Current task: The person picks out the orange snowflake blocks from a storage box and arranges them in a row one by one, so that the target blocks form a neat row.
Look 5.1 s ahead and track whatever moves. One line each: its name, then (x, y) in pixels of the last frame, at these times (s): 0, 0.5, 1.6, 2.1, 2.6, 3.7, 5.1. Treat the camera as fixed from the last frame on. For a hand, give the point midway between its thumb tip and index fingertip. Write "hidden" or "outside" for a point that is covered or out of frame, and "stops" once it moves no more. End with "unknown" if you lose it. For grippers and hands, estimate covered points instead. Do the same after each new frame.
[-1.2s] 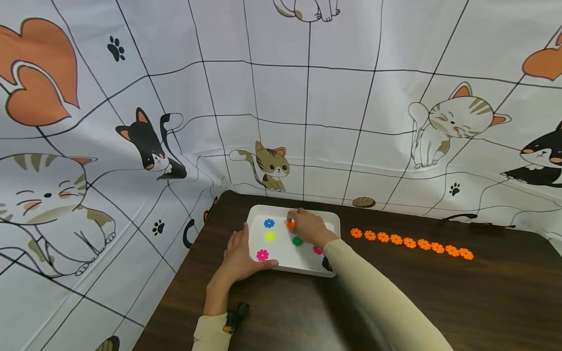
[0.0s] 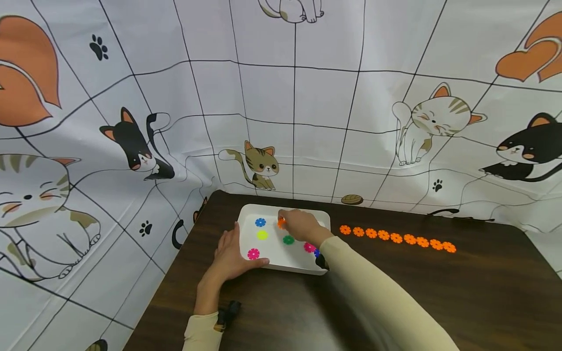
orange snowflake block: (282, 222) (291, 223) (330, 222) (354, 223) (379, 227) (437, 236) hidden
right hand: (277, 224) (285, 224) (324, 223) (348, 223) (372, 226) (428, 234) unknown

